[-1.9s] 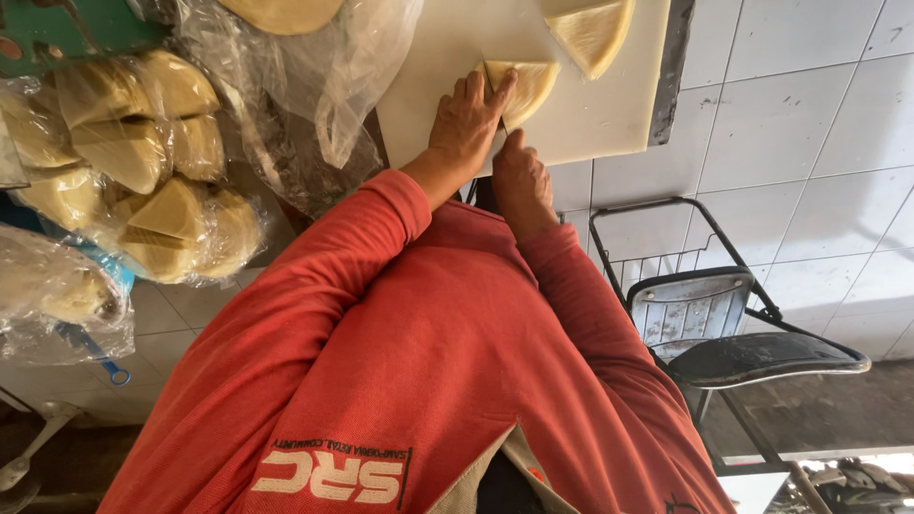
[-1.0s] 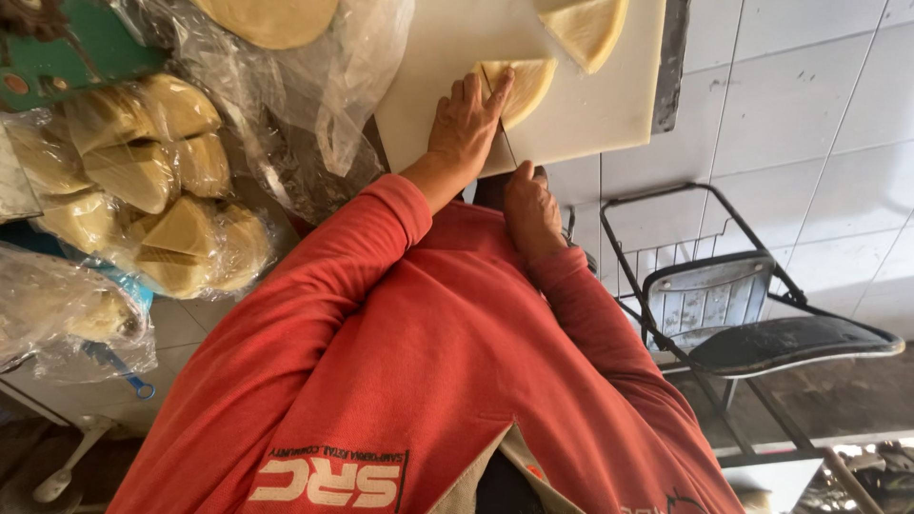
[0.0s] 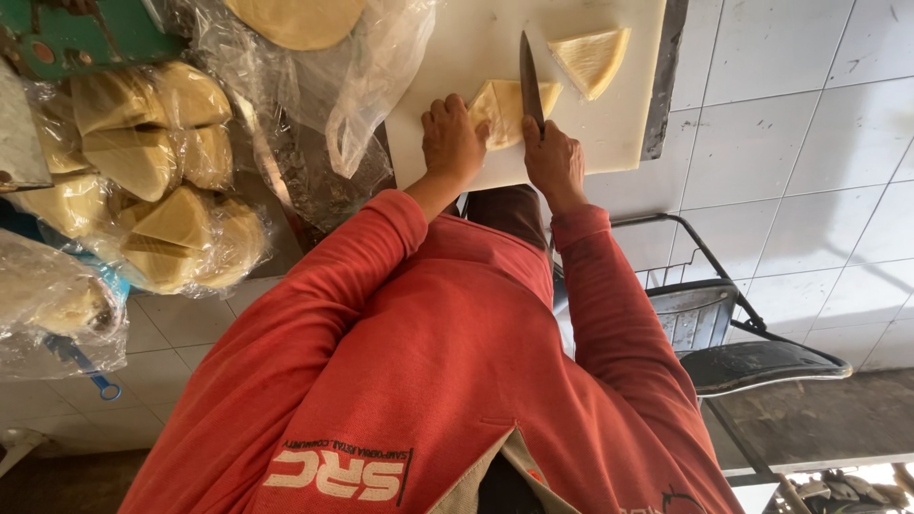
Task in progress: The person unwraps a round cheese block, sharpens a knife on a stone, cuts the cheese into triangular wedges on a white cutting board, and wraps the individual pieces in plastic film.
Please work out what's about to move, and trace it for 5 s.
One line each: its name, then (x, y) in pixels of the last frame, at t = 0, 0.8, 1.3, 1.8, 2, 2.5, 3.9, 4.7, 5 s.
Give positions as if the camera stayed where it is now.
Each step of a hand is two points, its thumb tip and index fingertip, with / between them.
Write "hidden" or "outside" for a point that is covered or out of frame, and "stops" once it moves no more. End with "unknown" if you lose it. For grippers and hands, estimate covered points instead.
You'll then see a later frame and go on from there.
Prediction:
kitchen knife: (530, 89) (524, 85) outside (495, 10) stops
pale yellow cheese wedge: (481, 111) (455, 118) (475, 131) (521, 100) (522, 96) (524, 90) (531, 98) (502, 129) (514, 149)
pale yellow cheese wedge: (591, 60) (591, 60) (591, 60) (591, 60) (591, 60) (576, 38) hidden hidden hidden
left hand: (488, 127)/(461, 106) (455, 105)/(446, 102) (470, 122)/(464, 115) (513, 99)/(511, 101) (510, 94)/(504, 96) (510, 105)/(485, 100) (462, 181)/(454, 178) (503, 137)/(496, 128) (511, 143)/(507, 137)
right hand: (527, 118)/(540, 141) (525, 117)/(541, 135) outside (531, 96)/(545, 81) (536, 90)/(553, 81) (595, 48)/(604, 6) (537, 95)/(538, 72) (515, 134)/(517, 112) (514, 153)/(533, 137)

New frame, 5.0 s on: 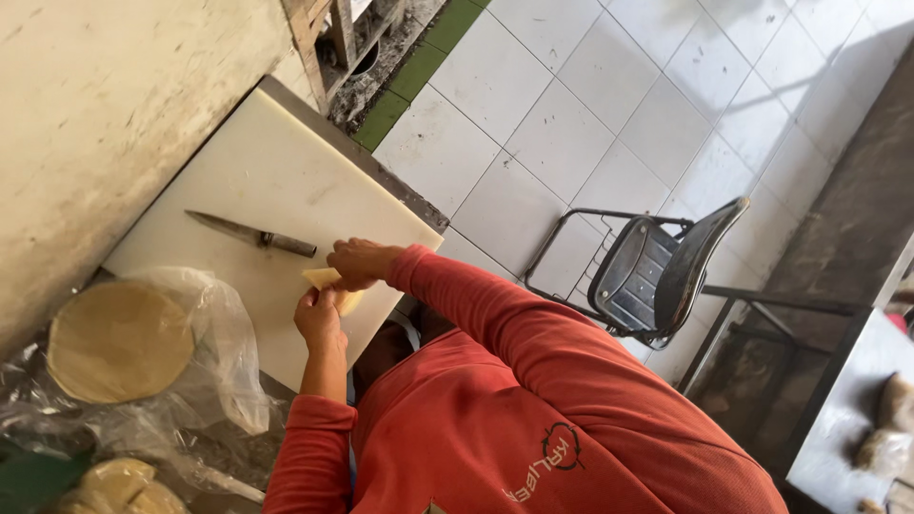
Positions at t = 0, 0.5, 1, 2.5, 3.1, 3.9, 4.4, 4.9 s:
pale yellow cheese wedge: (333, 286) (312, 295) (294, 311) (227, 340) (245, 318) (211, 430) (186, 394) (179, 383)
clear plastic bag: hidden hidden hidden hidden (107, 302) (174, 391) (143, 415) (151, 404)
left hand: (326, 284)/(324, 282) (304, 310)/(284, 320) (293, 314)/(292, 316) (196, 350)/(155, 342) (189, 287)/(124, 282) (205, 378)/(209, 373) (242, 375)/(191, 369) (237, 354)/(180, 354)
right hand: (331, 289)/(339, 268) (317, 302)/(335, 288) (299, 319)/(326, 323) (253, 322)/(245, 308) (270, 288)/(265, 287) (240, 401)/(226, 390) (219, 361)/(202, 357) (219, 355)/(203, 349)

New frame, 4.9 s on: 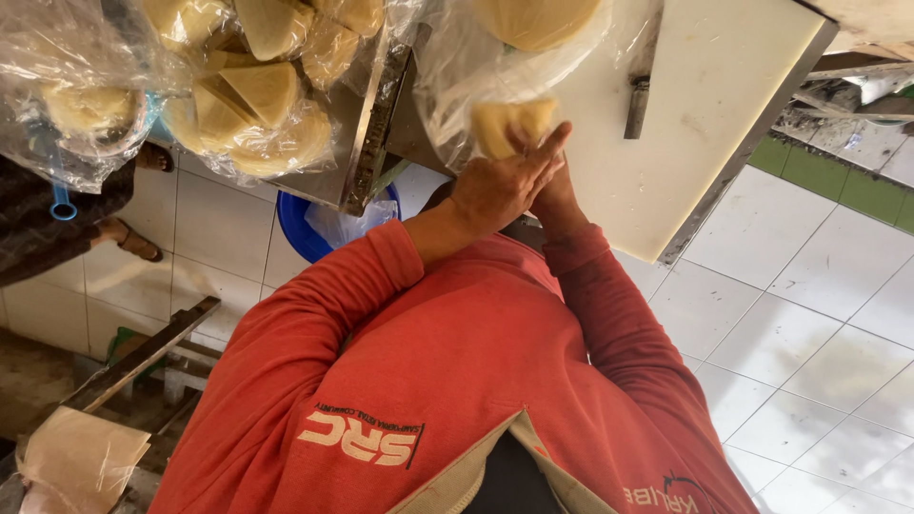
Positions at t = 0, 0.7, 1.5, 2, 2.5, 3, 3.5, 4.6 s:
pale yellow cheese wedge: (513, 127) (515, 41) (523, 37) outside (529, 99) (471, 68) (439, 56) (439, 56)
round layered cheese block: (536, 19) (536, 19) (536, 19) (536, 19) (536, 19) (536, 19) (536, 19) (565, 52)
clear plastic bag: (507, 121) (532, 109) (543, 108) (487, 46) (527, 80) (465, 70) (435, 54) (435, 54)
clear plastic bag: (550, 31) (550, 31) (550, 31) (550, 31) (550, 31) (550, 31) outside (597, 78)
left hand: (556, 176)/(564, 129) (575, 229)/(588, 186) (502, 77)/(521, 21) (452, 10)/outside (521, 119)/(493, 63) (468, 59)/(455, 20) (572, 80)/(558, 50) (583, 166)/(594, 155)
right hand: (527, 141)/(519, 114) (506, 58)/(511, 40) (515, 87)/(529, 54) (675, 151)/(699, 117) (558, 107)/(533, 77) (644, 74)/(667, 70) (558, 99)/(558, 85) (528, 89)/(586, 25)

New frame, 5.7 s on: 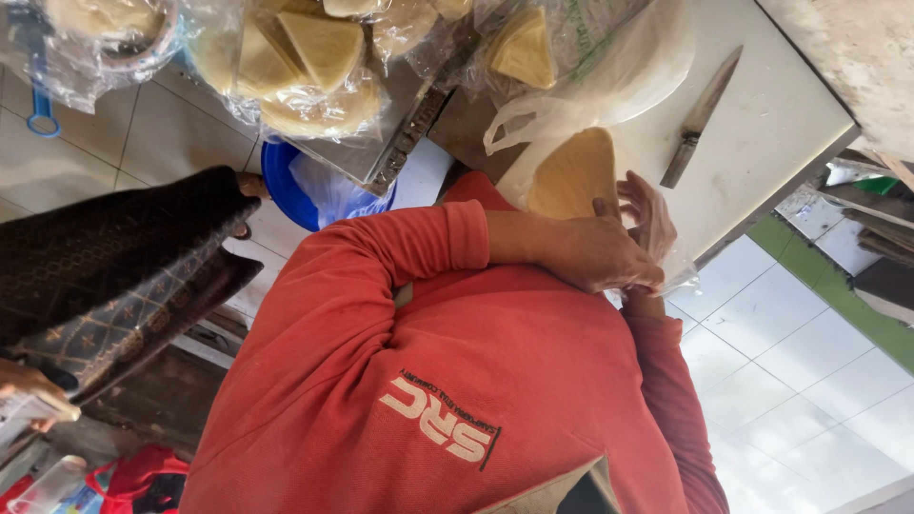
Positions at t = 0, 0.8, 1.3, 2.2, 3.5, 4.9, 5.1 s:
round layered cheese block: (576, 183) (586, 208) (584, 173) (850, 243) (791, 268) (805, 285) (793, 282)
clear plastic bag: (628, 228) (634, 254) (623, 202) (671, 86) hidden (678, 41) (678, 41)
left hand: (631, 287)/(649, 288) (598, 145)/(613, 128) (519, 79)/(525, 74) (700, 24)/outside unknown
right hand: (598, 202)/(628, 173) (656, 247)/(659, 213) (664, 212)/(665, 192) (814, 292)/(812, 251) (722, 282)/(728, 263) (655, 235)/(659, 229) (657, 234)/(652, 230)

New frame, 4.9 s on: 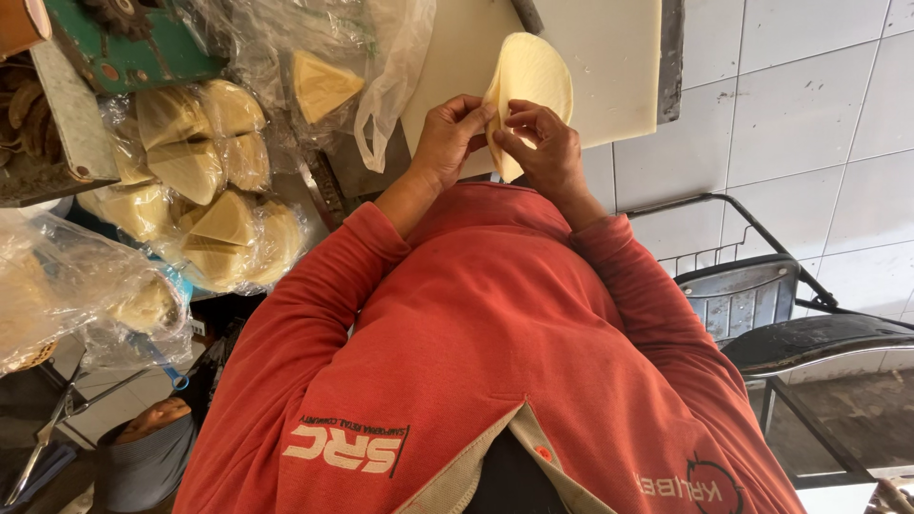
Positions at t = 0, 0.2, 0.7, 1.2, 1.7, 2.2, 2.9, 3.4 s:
round layered cheese block: (530, 97) (528, 100) (523, 107) (509, 106) (510, 101) (528, 99) (527, 116) (549, 90)
left hand: (486, 105)/(494, 107) (486, 104)/(488, 103) (483, 106)/(475, 104) (467, 107)/(452, 92) (458, 90)/(439, 60) (483, 97)/(482, 102) (477, 99)/(478, 102) (530, 91)/(518, 74)
right hand: (502, 133)/(509, 120) (512, 126)/(512, 124) (517, 134)/(521, 123) (563, 107)/(569, 101) (556, 111)/(576, 87) (496, 134)/(526, 92) (565, 124)/(551, 106) (531, 131)/(549, 91)

